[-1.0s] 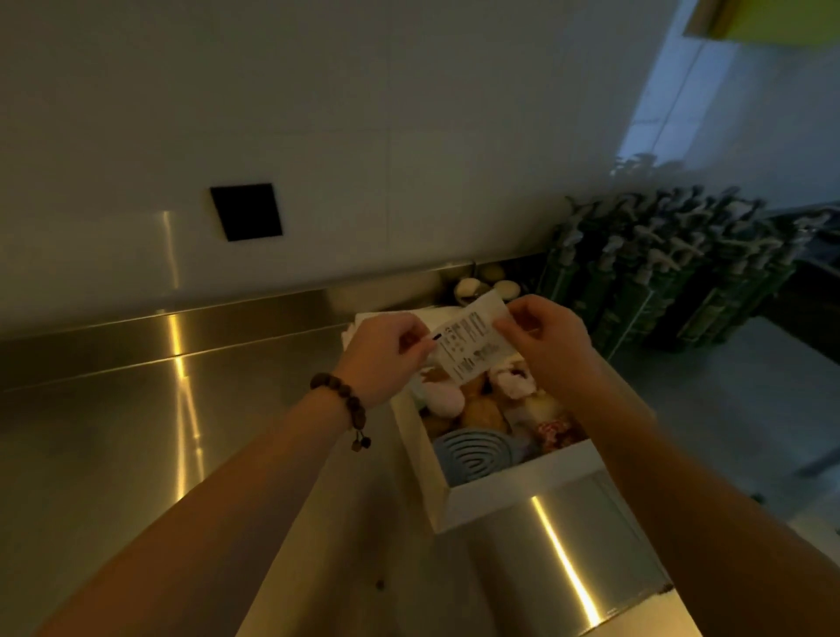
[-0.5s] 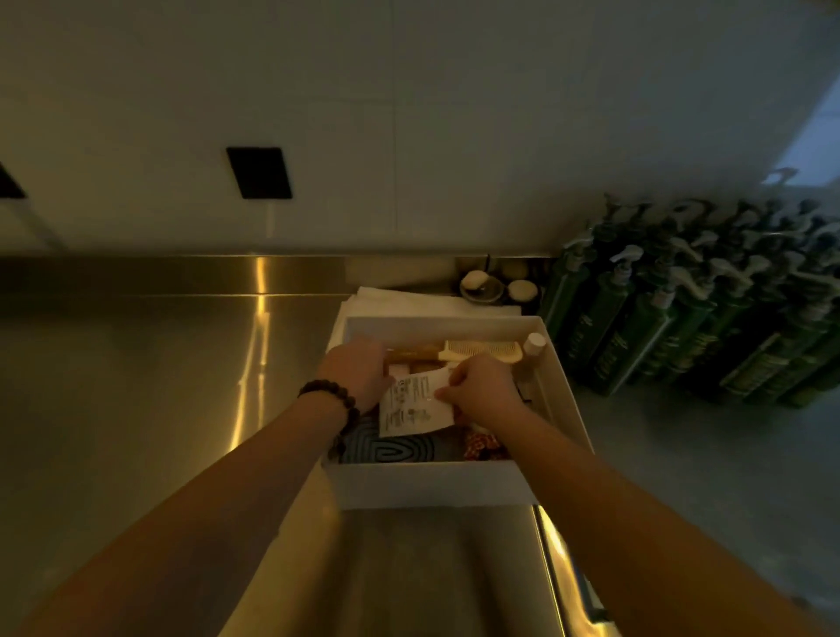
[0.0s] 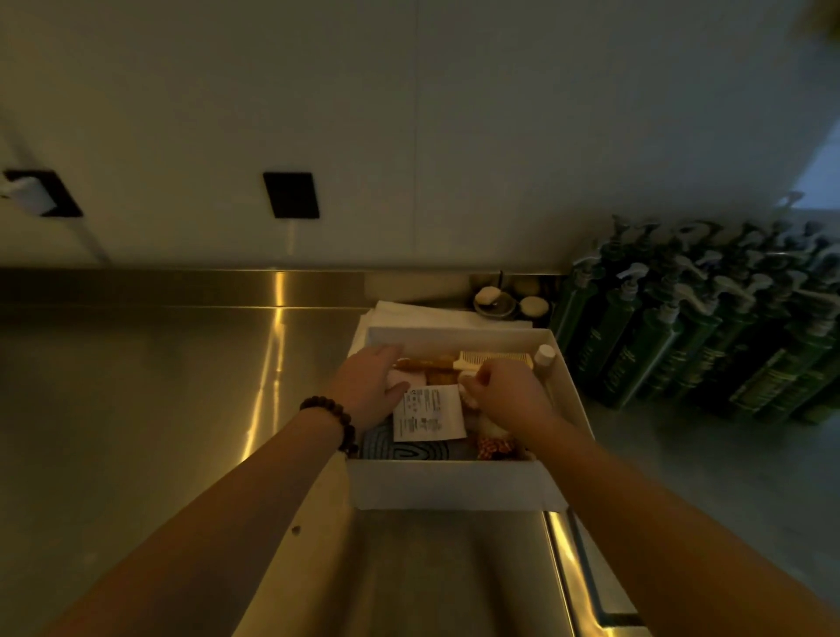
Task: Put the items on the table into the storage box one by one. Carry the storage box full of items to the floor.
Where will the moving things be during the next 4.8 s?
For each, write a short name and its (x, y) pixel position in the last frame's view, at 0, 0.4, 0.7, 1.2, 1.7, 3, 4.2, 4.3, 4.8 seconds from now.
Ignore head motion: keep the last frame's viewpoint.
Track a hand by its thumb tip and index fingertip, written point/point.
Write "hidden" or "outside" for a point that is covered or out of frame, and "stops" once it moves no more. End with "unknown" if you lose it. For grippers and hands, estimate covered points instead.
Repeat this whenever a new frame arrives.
white storage box: (462, 418) (467, 420) (466, 418) (466, 425) (464, 467) outside hidden hidden hidden
white printed sachet: (429, 412) (429, 412) (429, 412) (427, 421) (419, 469) outside hidden hidden hidden
left hand: (407, 378)/(402, 342) (394, 377)/(374, 328) (411, 391)/(393, 336) (405, 404)/(374, 347) (389, 449)/(362, 390) outside unknown
right hand: (461, 374)/(471, 391) (548, 363)/(556, 337) (536, 386)/(552, 349) (533, 401)/(559, 354) (544, 452)/(564, 393) (270, 544)/(236, 452) unknown

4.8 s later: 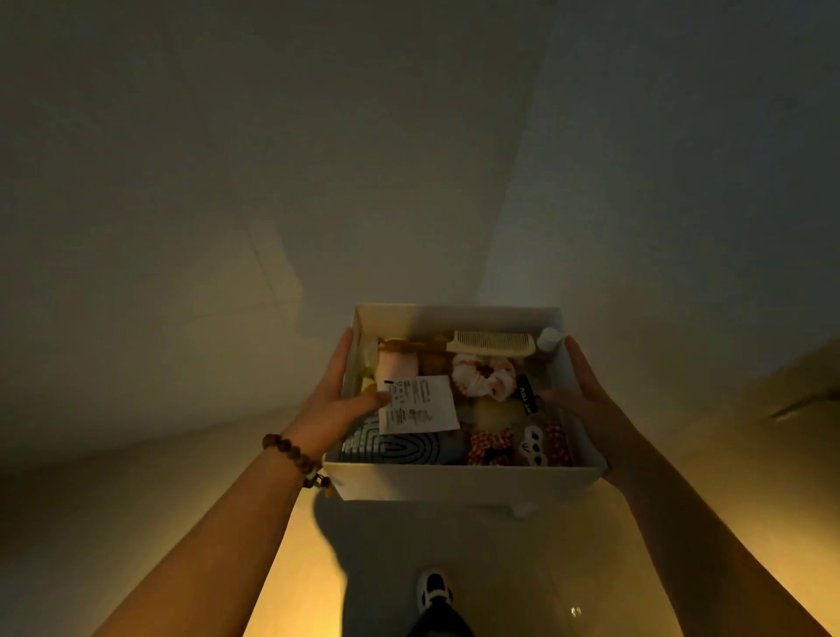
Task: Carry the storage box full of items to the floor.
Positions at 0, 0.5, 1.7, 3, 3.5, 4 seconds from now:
white storage box: (462, 403) (365, 321) (130, 344) (250, 443) stops
white printed sachet: (417, 405) (327, 334) (99, 360) (234, 449) stops
left hand: (392, 393)/(354, 326) (297, 323)/(253, 278) (61, 354)/(19, 312) (224, 446)/(207, 427) (225, 464)/(205, 435) (232, 471)/(207, 446)
right hand: (537, 387)/(563, 333) (427, 300)/(438, 253) (204, 330)/(213, 289) (281, 434)/(286, 411) (269, 450)/(290, 420) (266, 464)/(291, 428)

